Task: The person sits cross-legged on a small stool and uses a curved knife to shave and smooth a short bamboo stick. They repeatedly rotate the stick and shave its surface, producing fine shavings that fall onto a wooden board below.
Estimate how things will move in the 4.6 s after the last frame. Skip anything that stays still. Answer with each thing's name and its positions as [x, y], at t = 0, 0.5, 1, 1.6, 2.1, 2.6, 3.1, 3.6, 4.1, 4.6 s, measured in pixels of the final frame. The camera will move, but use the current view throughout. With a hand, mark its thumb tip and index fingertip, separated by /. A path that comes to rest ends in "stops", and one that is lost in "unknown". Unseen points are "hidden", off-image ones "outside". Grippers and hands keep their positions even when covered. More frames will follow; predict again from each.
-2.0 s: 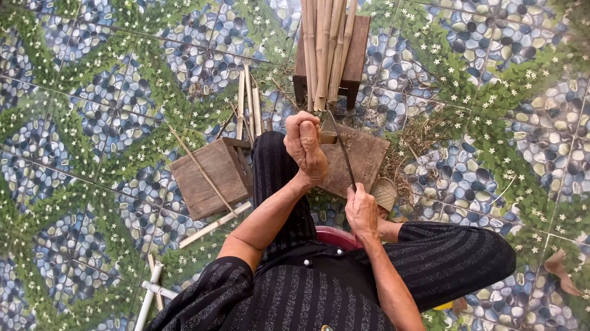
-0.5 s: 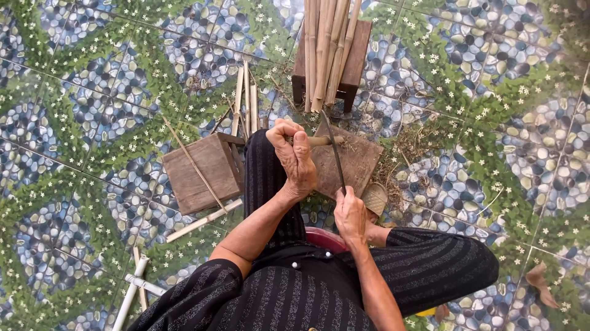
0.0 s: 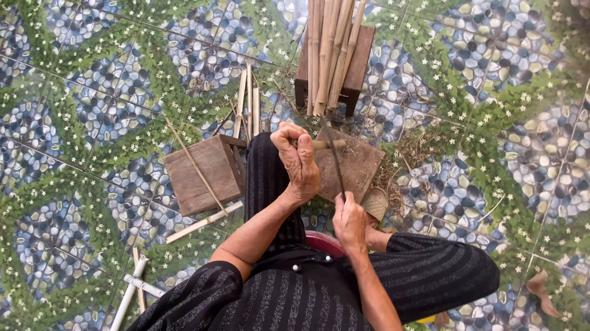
short bamboo stick: [319, 145] [314, 145] [310, 145] [312, 147] [311, 148] [317, 153] [316, 154] [313, 157] [317, 163] [314, 164]
left hand: [301, 131]/[301, 138] [297, 133]/[294, 138] [286, 133]/[285, 136] [286, 135]/[286, 137] [287, 138]/[293, 146] [293, 146]/[304, 158] [286, 148]/[301, 160] [299, 145]/[309, 146] [290, 143]/[305, 146] [288, 149]/[301, 153]

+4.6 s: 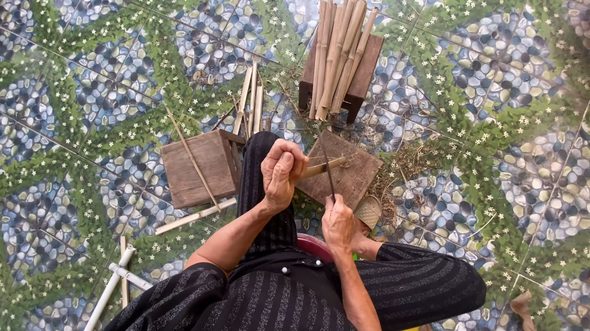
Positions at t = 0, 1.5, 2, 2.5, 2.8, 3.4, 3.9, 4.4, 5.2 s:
short bamboo stick: [314, 170] [322, 172] [323, 172] [324, 170] [325, 170] [320, 172] [326, 168] [330, 167] [337, 167]
left hand: [289, 152]/[303, 158] [295, 160]/[315, 168] [296, 159]/[316, 168] [300, 157]/[319, 166] [300, 152]/[320, 160] [309, 148]/[315, 132] [314, 143]/[301, 103] [318, 147]/[324, 105] [327, 149]/[357, 127]

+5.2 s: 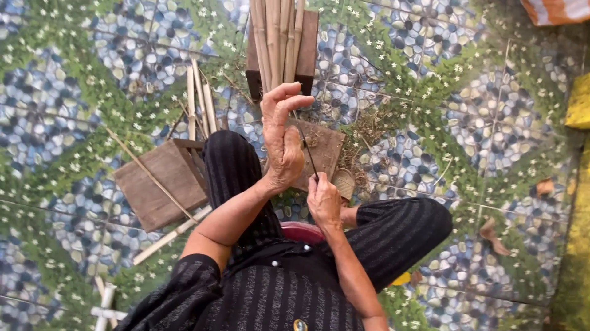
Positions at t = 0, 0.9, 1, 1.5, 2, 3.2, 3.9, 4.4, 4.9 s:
short bamboo stick: [302, 144] [286, 138] [288, 137] [286, 137] [284, 139] [282, 143] stops
left hand: [289, 128]/[312, 100] [269, 121]/[282, 107] [271, 120]/[288, 106] [272, 119]/[290, 110] [268, 120]/[285, 113] [263, 125]/[277, 123] [265, 131]/[281, 129] [265, 131]/[277, 128] [265, 120]/[268, 111]
right hand: [313, 179]/[315, 178] [311, 176]/[312, 176] [306, 178]/[307, 177] [306, 177]/[307, 177] [305, 177]/[306, 178] [306, 178]/[305, 179] [307, 177]/[306, 178] [301, 179]/[304, 180] [301, 180]/[304, 181]

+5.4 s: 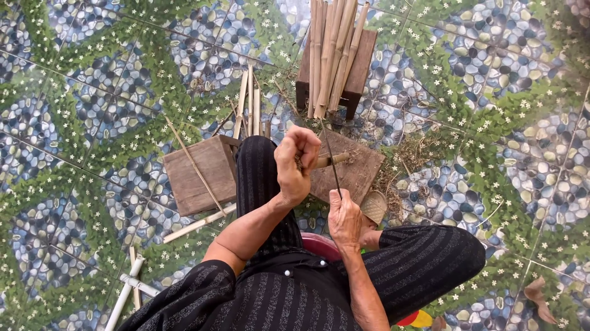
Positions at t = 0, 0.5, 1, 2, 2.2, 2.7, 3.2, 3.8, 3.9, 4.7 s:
left hand: [288, 138]/[317, 143] [292, 133]/[305, 135] [293, 145]/[316, 151] [299, 142]/[322, 151] [302, 144]/[326, 151] [300, 142]/[322, 149] [292, 138]/[316, 144] [284, 133]/[307, 138] [284, 132]/[307, 138] [277, 132]/[300, 135]

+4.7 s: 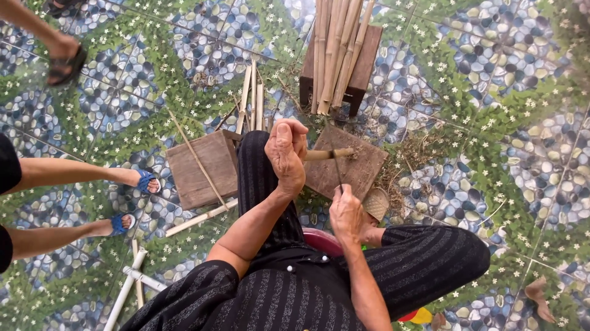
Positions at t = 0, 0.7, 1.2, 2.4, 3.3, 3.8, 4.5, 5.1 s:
left hand: [282, 127]/[305, 130] [293, 124]/[316, 130] [293, 125]/[315, 130] [290, 129]/[313, 135] [297, 127]/[317, 133] stops

